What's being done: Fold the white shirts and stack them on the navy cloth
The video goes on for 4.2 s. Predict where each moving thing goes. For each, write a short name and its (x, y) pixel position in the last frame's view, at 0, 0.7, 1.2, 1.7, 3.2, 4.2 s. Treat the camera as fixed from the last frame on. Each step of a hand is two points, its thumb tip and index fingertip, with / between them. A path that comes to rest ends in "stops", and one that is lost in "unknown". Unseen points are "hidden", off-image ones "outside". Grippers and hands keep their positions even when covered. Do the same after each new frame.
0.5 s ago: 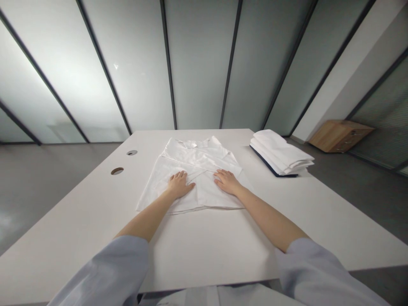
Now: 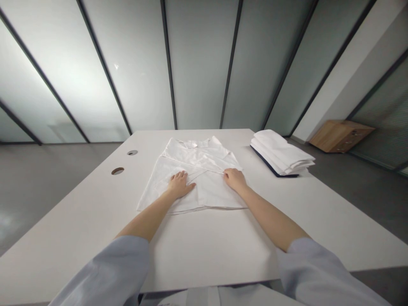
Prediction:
left hand: (194, 183)/(187, 174) (194, 183)/(189, 173) (198, 182)/(200, 175) (200, 174)/(197, 173) unknown
right hand: (225, 174)/(222, 175) (219, 180)/(220, 173) (223, 173)/(221, 172) (220, 178)/(220, 178) (215, 180)/(218, 173) (216, 180)/(217, 173)

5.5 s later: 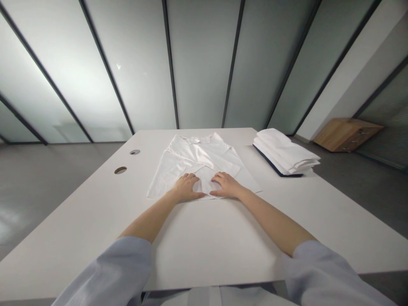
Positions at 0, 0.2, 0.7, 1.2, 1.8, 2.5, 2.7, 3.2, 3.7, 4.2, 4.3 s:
white shirt: (201, 167) (201, 166) (200, 165) (200, 162) (199, 159) (201, 170) (201, 176) (201, 176) (201, 176) (198, 174) (197, 173)
left hand: (204, 195)/(200, 182) (203, 202)/(202, 180) (200, 192)/(204, 189) (177, 180)/(183, 176) (159, 177)/(166, 176) (161, 150)/(160, 146) (176, 153)/(175, 145) (189, 174)/(181, 167) (191, 177)/(191, 170) (200, 184)/(196, 171) (201, 182)/(195, 170)
right hand: (211, 193)/(211, 182) (210, 197)/(209, 181) (212, 196)/(208, 184) (232, 178)/(224, 174) (241, 178)/(231, 173) (234, 141)/(233, 140) (220, 146)/(220, 142) (215, 173)/(217, 166) (216, 173)/(218, 167) (219, 171)/(218, 166) (218, 170)/(217, 165)

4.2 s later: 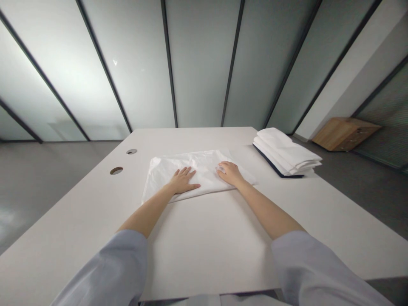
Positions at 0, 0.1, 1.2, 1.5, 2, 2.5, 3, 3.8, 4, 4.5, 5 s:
white shirt: (196, 174) (195, 173) (202, 184) (202, 185) (202, 186) (204, 185) (202, 187) (203, 184) (206, 177) (205, 131) (199, 161)
left hand: (199, 185)/(194, 171) (200, 183)/(194, 170) (182, 166)/(179, 163) (185, 171)/(179, 168) (186, 166)/(180, 160) unknown
right hand: (218, 171)/(217, 166) (217, 170)/(216, 165) (223, 169)/(224, 168) (222, 170)/(223, 169) (222, 167)/(221, 166) (226, 164)/(225, 164) (224, 170)/(219, 161) (228, 161)/(225, 158) (235, 151)/(233, 149) (233, 138)/(230, 130) (225, 175)/(219, 170)

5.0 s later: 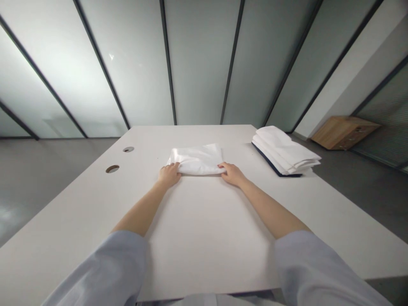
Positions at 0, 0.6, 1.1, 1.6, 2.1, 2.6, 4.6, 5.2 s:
left hand: (177, 174)/(179, 168) (171, 168)/(168, 162) (167, 164)/(170, 160) (167, 162)/(168, 164) (165, 157)/(165, 164) (169, 160)/(168, 159) unknown
right hand: (223, 174)/(217, 169) (224, 172)/(220, 170) (223, 172)/(220, 170) (223, 172)/(220, 169) (224, 172)/(220, 169) (226, 170)/(224, 166) (228, 166)/(225, 164) (227, 173)/(222, 167)

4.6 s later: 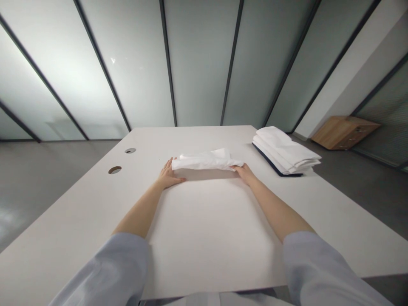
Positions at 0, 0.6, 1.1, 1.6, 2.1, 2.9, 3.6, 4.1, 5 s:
white shirt: (204, 160) (203, 164) (201, 161) (201, 167) (200, 167) (200, 169) (201, 169) (201, 171) (236, 166)
right hand: (229, 166)/(227, 164) (228, 173)/(223, 167) (226, 168)/(224, 166) (225, 164)/(228, 168) (227, 165)/(228, 156) (215, 172)/(215, 165) (215, 163)/(216, 161) (207, 171)/(209, 169) (241, 162)/(243, 163)

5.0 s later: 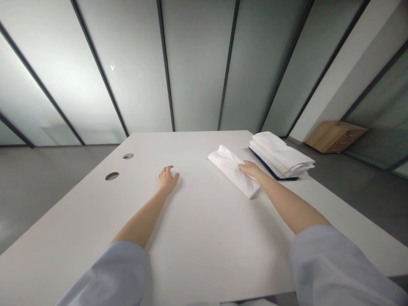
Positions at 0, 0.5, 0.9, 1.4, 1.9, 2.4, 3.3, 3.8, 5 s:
white shirt: (234, 171) (274, 149) (285, 142) (284, 146) (290, 150) stops
left hand: (176, 174)/(173, 167) (175, 174)/(169, 162) (179, 174)/(173, 161) (178, 174)/(174, 164) (182, 176)/(179, 167) (186, 180)/(180, 171) stops
right hand: (239, 167)/(240, 167) (277, 145)/(286, 146) (286, 140)/(296, 141) (288, 144)/(294, 139) (220, 170)/(220, 163) (212, 179)/(218, 169) unknown

